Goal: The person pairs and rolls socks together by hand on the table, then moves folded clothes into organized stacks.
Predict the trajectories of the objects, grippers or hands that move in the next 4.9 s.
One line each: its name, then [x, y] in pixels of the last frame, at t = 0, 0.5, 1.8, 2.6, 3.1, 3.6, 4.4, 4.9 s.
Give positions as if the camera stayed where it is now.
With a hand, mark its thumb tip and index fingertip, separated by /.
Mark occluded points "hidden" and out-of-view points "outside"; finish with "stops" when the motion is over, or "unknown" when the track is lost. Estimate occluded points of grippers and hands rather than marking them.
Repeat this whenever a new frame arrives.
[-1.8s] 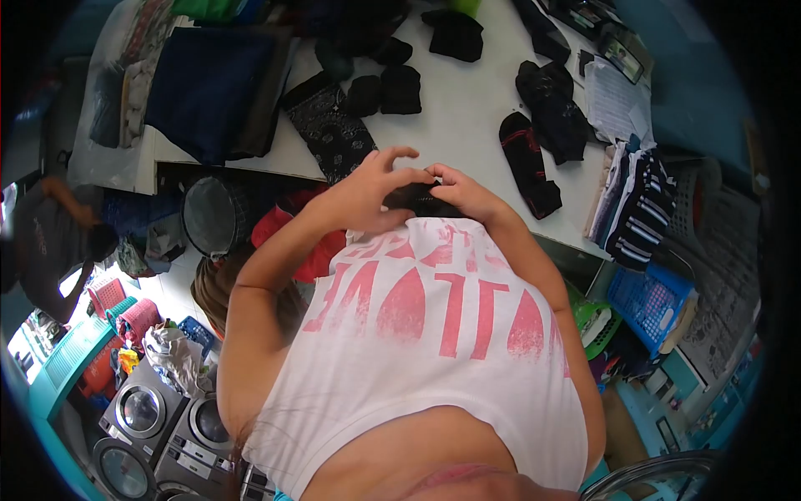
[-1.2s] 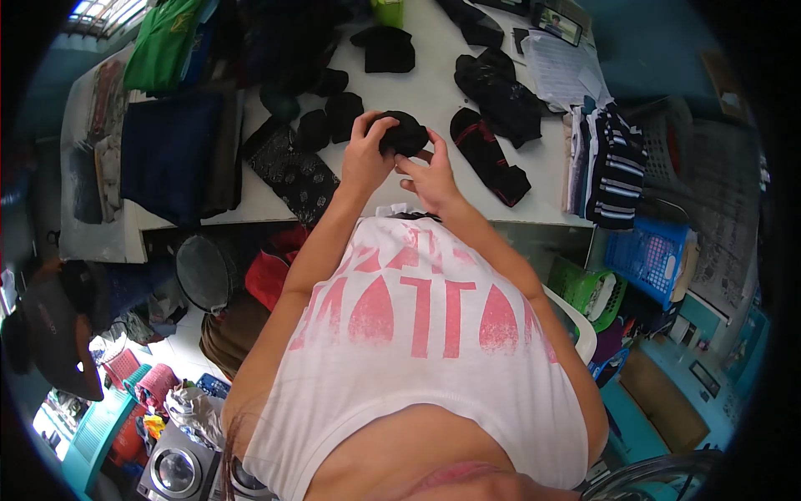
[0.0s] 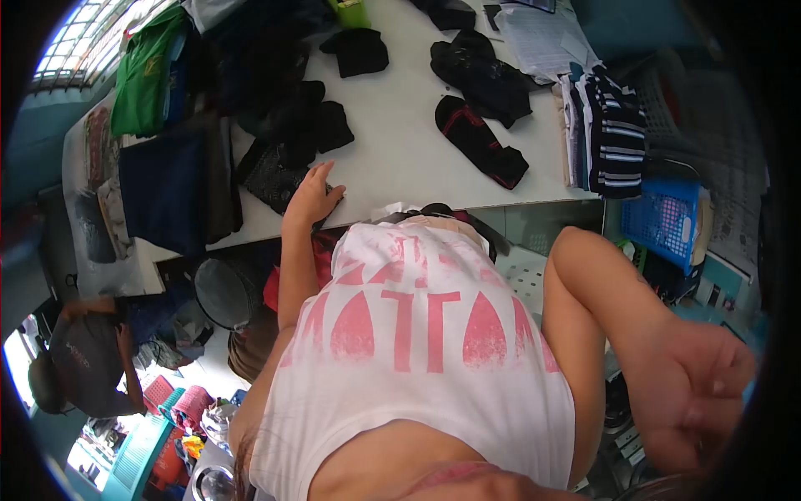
black sock with red lines: [479, 143] [479, 143] [479, 143] [426, 172] [428, 169] [423, 169] [431, 148] [431, 148]
dark ankle sock with blue dots: [504, 98] [504, 98] [504, 98] [504, 98] [504, 98] [504, 98] [524, 135] [519, 132]
black crew sock with grey sole: hidden hidden hidden [521, 111] [522, 115] [564, 123] [400, 178] [401, 180]
left hand: [340, 190]/[329, 162] [358, 187]/[352, 161] [352, 157]/[353, 160] [371, 160]/[366, 153] [375, 175]/[371, 164] [372, 183]/[369, 167] [382, 165]/[384, 164] [386, 186]/[362, 194]
right hand: [695, 453]/[706, 440] [459, 180]/[469, 142] [490, 127]/[503, 117] [538, 126]/[544, 122] [531, 148]/[544, 142] [583, 134]/[577, 123] [531, 167]/[544, 183] [530, 161]/[544, 160]

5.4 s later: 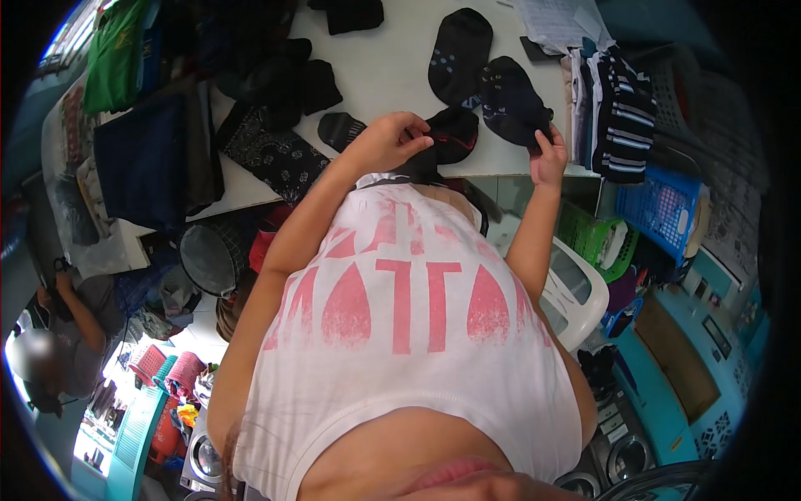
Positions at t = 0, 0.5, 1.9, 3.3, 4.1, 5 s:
dark ankle sock with blue dots: [459, 55] [459, 55] [459, 55] [419, 57] [421, 65] [437, 74]
dark ankle sock with blue dots: [513, 101] [455, 110] [424, 104] [419, 54] [422, 63] [438, 72]
left hand: [429, 142]/[425, 131] [460, 135]/[448, 124] [462, 153]/[454, 128] [389, 41]/[382, 42] [396, 62]/[372, 44] [428, 78]/[419, 62]
right hand: [537, 132]/[543, 118] [469, 146]/[461, 126] [466, 118]/[473, 118] [471, 94]/[477, 96] [458, 97]/[469, 87] [449, 93]/[458, 93]

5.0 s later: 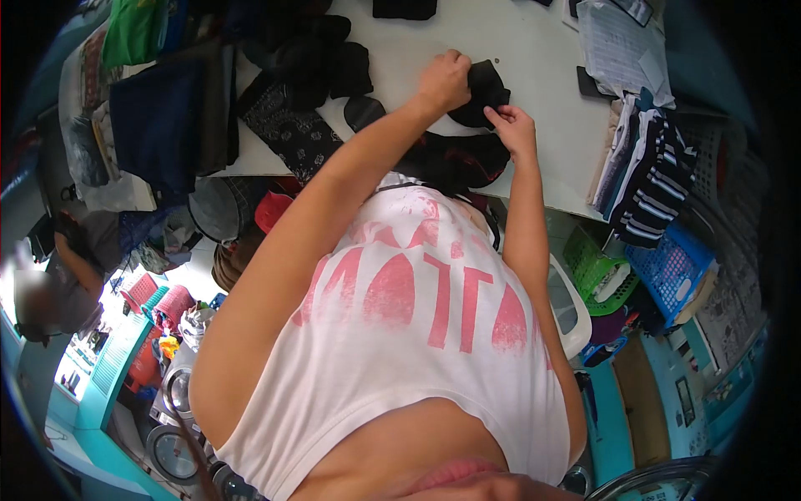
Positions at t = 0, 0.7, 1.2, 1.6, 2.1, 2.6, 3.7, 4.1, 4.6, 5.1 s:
dark ankle sock with blue dots: [477, 98] [484, 102] [483, 140] [497, 175] [464, 203] [464, 271] [497, 82] hidden hidden hidden
dark ankle sock with blue dots: [479, 94] [485, 98] [485, 135] [499, 170] [467, 199] [464, 270] [498, 78] hidden hidden hidden
black crew sock with grey sole: [419, 158] [419, 158] [419, 158] [419, 158] [419, 158] [419, 158] [419, 158] [419, 158] [419, 158] [447, 129]
black crew sock with grey sole: [404, 8] [404, 8] [404, 8] [404, 8] [404, 8] [404, 8] [404, 8] [404, 8] [403, 15] [348, 105]
left hand: [468, 88]/[463, 69] [469, 111]/[468, 89] [464, 154]/[473, 121] [462, 179]/[484, 163] [435, 218]/[441, 197] [439, 274]/[454, 272] [457, 93]/[475, 66] [394, 23]/outside [394, 6]/[385, 3] [372, 77]/[366, 46]
right hand: [486, 109]/[496, 110] [496, 109]/[506, 118] [471, 157]/[487, 118] [473, 205]/[504, 156] [455, 222]/[474, 168] [464, 285]/[472, 240] [487, 99]/[481, 77] [475, 88]/[486, 75] [445, 161]/[454, 165] [493, 139]/[489, 136]

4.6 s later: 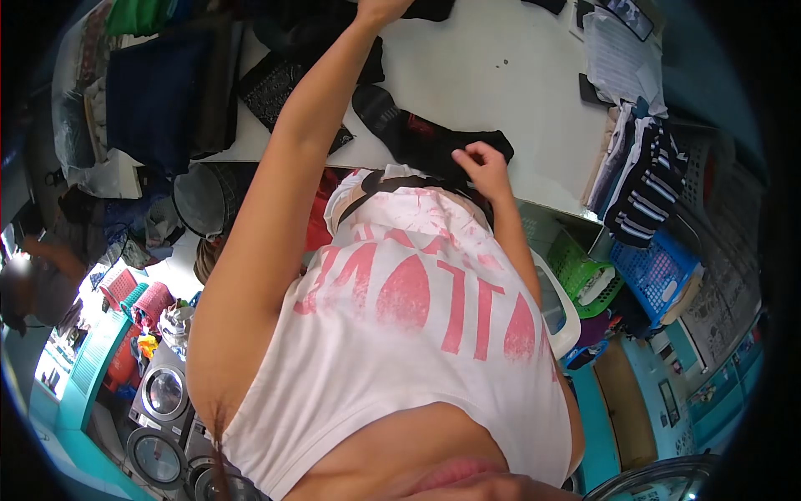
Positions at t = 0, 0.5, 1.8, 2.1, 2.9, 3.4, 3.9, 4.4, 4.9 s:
black crew sock with grey sole: [428, 147] [459, 120] [509, 164] [496, 166] [502, 158] [488, 164] [501, 102] [509, 127] [503, 97]
black crew sock with grey sole: [427, 8] [389, 84] [438, 187] [386, 203] [312, 172] [346, 229] [406, 240] [461, 214] [485, 120]
left hand: outside [408, 56]/[404, 26] [482, 163]/[479, 147] [445, 131]/[447, 132] [373, 99]/[379, 82] [444, 82]/[435, 71] [466, 161]/[496, 33] [454, 130]/[531, 61] [475, 87]/[461, 83]
right hand: [455, 154]/[462, 158] [501, 135]/[496, 133] [495, 197]/[507, 159] [502, 196]/[506, 164] [526, 162]/[519, 179] [480, 186]/[540, 179] [513, 147]/[529, 55] [545, 88]/[560, 53] [572, 100]/[586, 98]

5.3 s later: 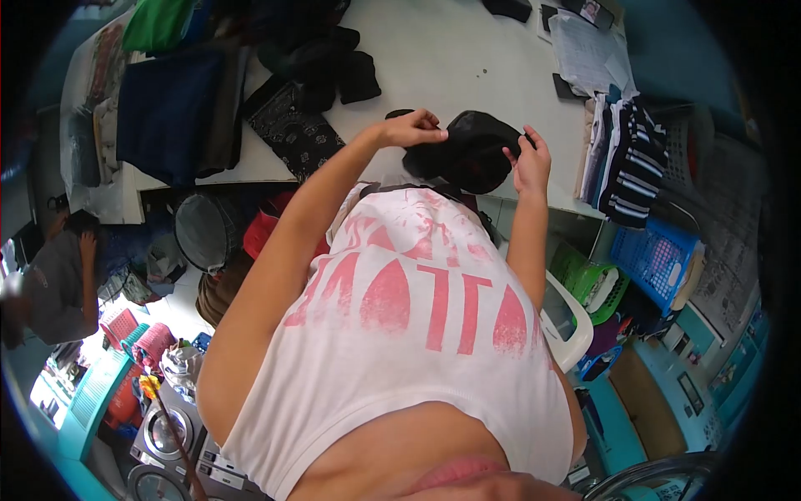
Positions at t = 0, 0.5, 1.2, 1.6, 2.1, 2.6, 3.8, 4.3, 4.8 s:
black crew sock with grey sole: [473, 147] [469, 153] [484, 132] [430, 130] [444, 134] [458, 144] [450, 110] [445, 128] [444, 138]
black crew sock with grey sole: [468, 143] [464, 150] [479, 128] [426, 127] [440, 130] [456, 141] [448, 107] [443, 126] [441, 136]
left hand: [445, 136]/[437, 127] [423, 153]/[432, 150] [399, 127]/[398, 109] [371, 111]/[371, 97] [407, 122]/[393, 106] [438, 147]/[437, 131] [439, 125]/[419, 105] [441, 142]/[424, 117] [430, 137]/[418, 107]
right hand: [522, 135]/[526, 127] [514, 151]/[522, 147] [548, 119]/[534, 125] [472, 135]/[478, 138] [473, 141]/[484, 143] [463, 138]/[478, 146] [473, 114]/[489, 108] [464, 121]/[467, 126] [474, 134]/[465, 128]

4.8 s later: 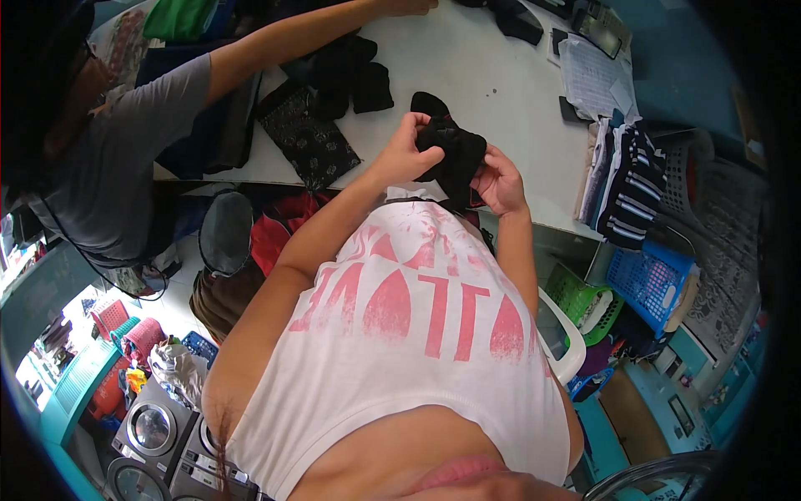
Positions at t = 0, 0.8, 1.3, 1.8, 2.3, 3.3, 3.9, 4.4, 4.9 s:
black sock with red lines: [444, 129] [444, 129] [444, 129] [444, 129] [444, 129] [452, 144] [462, 102] [474, 106] [454, 126]
black crew sock with grey sole: [454, 153] [458, 129] [470, 118] [473, 132] [437, 171] hidden hidden hidden hidden
black crew sock with grey sole: [452, 150] [456, 127] [467, 117] [470, 131] [434, 170] hidden hidden hidden hidden
navy sock with grey heel: [514, 19] [514, 19] [514, 19] [514, 19] [514, 19] [514, 19] [514, 19] outside [525, 127]
left hand: [441, 151]/[432, 121] [449, 145]/[446, 117] [459, 120]/[443, 112] [454, 141]/[456, 125] [432, 125]/[437, 134] [426, 130]/[435, 109] [421, 136]/[424, 113] [424, 123]/[427, 117] [418, 128]/[416, 118]
right hand: [484, 151]/[475, 144] [450, 158]/[464, 115] [478, 121]/[479, 108] [473, 128]/[477, 121] [452, 163]/[443, 131] [485, 168]/[501, 162] [498, 38]/[507, 25] [580, 65]/[580, 62] [544, 151]/[545, 131]

